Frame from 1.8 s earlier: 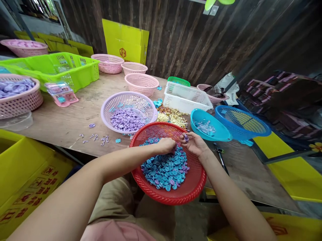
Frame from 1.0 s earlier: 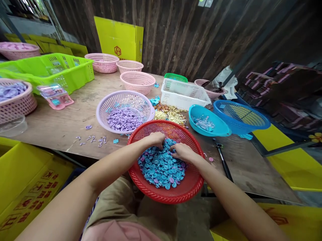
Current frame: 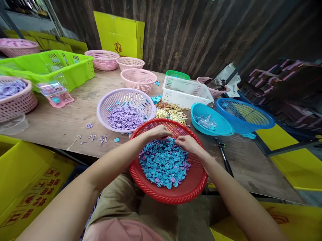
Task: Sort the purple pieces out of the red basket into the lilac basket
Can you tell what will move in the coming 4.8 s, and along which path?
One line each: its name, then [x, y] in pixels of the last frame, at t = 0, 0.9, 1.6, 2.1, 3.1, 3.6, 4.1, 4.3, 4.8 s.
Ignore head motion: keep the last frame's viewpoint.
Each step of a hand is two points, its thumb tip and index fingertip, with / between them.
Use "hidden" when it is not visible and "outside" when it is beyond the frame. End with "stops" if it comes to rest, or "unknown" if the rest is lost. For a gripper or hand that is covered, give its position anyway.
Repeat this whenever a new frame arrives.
right hand: [174, 142]/[176, 145] [172, 142]/[175, 147] [178, 134]/[179, 137] [144, 105]/[143, 107] [175, 140]/[175, 139] [177, 143]/[175, 142] [174, 145]/[171, 141] [174, 145]/[172, 142] [173, 145]/[173, 144]

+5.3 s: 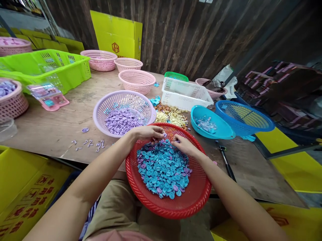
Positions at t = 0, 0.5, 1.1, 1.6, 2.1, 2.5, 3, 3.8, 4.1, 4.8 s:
left hand: [164, 138]/[166, 140] [163, 140]/[162, 143] [158, 150]/[156, 146] [168, 141]/[169, 143] [162, 139]/[160, 142] [151, 147]/[151, 144] [158, 143]/[155, 144] [155, 142]/[157, 144] [154, 146]/[153, 145] [155, 146]/[156, 146]
right hand: [172, 143]/[175, 143] [173, 151]/[171, 151] [171, 144]/[175, 147] [169, 150]/[171, 151] [172, 160]/[168, 157] [172, 161]/[168, 159] [175, 145]/[173, 145] [167, 147]/[165, 147] [168, 150]/[164, 148] [166, 149]/[163, 147]

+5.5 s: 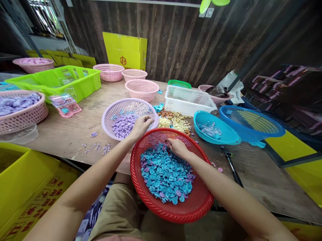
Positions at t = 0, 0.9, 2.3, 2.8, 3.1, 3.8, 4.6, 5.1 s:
bunch of purple plastic pieces: hidden [177, 141] [182, 137] [178, 139] [149, 116] hidden hidden hidden
left hand: [153, 120]/[153, 124] [160, 144]/[162, 145] [170, 153]/[171, 151] [167, 138]/[166, 141] [142, 114]/[143, 114] [160, 149]/[163, 150] [159, 149]/[162, 148] [159, 145]/[162, 147]
right hand: [166, 144]/[164, 141] [171, 134]/[173, 139] [176, 129]/[176, 133] [170, 132]/[172, 134] [148, 109]/[145, 112] [171, 151]/[171, 150] [170, 147]/[167, 144] [167, 151]/[167, 153]

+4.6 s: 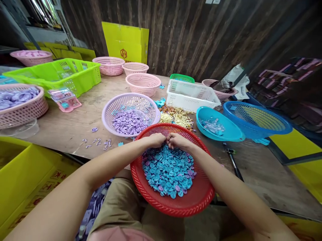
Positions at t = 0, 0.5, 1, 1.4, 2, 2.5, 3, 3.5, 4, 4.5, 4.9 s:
left hand: [160, 145]/[163, 144] [160, 141]/[163, 143] [162, 146]/[164, 143] [159, 144]/[161, 143] [163, 137]/[164, 136] [159, 145]/[160, 144] [160, 144]/[158, 140] [168, 133]/[168, 135] [151, 146]/[151, 148] [159, 140]/[160, 138] [149, 150]/[150, 150]
right hand: [171, 143]/[168, 140] [168, 147]/[168, 149] [169, 146]/[165, 142] [168, 146]/[165, 139] [166, 142]/[170, 143] [173, 129]/[169, 134] [162, 147]/[160, 145] [167, 136]/[169, 138] [166, 135]/[174, 137] [158, 155]/[155, 154] [157, 156]/[156, 155]

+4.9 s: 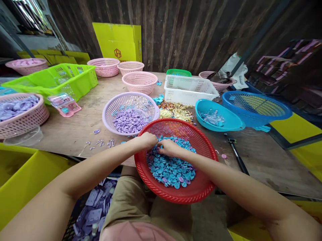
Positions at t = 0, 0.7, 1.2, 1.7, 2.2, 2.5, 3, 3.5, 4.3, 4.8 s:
bunch of purple plastic pieces: hidden hidden hidden [174, 137] [143, 110] hidden hidden hidden hidden hidden
left hand: [152, 146]/[152, 147] [156, 142]/[156, 143] [155, 145]/[157, 143] [164, 136]/[162, 137] [131, 108]/[132, 106] [137, 117]/[138, 109] [160, 140]/[162, 140] [159, 147]/[162, 143] [162, 146]/[163, 142] [166, 133]/[166, 132]
right hand: [160, 152]/[159, 151] [163, 140]/[161, 142] [165, 145]/[161, 144] [168, 135]/[171, 137] [142, 104]/[140, 105] [152, 126]/[149, 127] [172, 142]/[171, 143] [166, 143]/[165, 140] [170, 139]/[168, 139] [167, 143]/[166, 146]

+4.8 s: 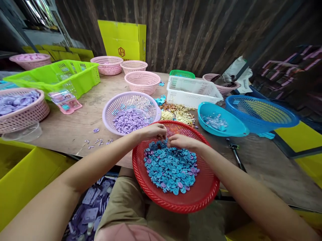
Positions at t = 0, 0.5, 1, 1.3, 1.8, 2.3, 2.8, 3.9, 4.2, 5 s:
bunch of purple plastic pieces: hidden hidden hidden hidden hidden hidden hidden [150, 136] [140, 129] hidden
bunch of purple plastic pieces: hidden hidden hidden hidden [176, 143] hidden hidden hidden [163, 135] hidden
left hand: [167, 135]/[167, 134] [162, 133]/[166, 131] [157, 151]/[157, 148] [165, 137]/[162, 141] [165, 133]/[161, 136] [154, 151]/[156, 149] [159, 144]/[157, 145] [155, 132]/[160, 131] [144, 122]/[147, 122] unknown
right hand: [167, 146]/[166, 149] [172, 156]/[166, 155] [170, 149]/[166, 149] [173, 149]/[170, 147] [170, 141]/[172, 142] [168, 156]/[167, 159] [164, 163]/[163, 162] [163, 156]/[164, 159] [160, 131]/[159, 132] [159, 154]/[154, 149]

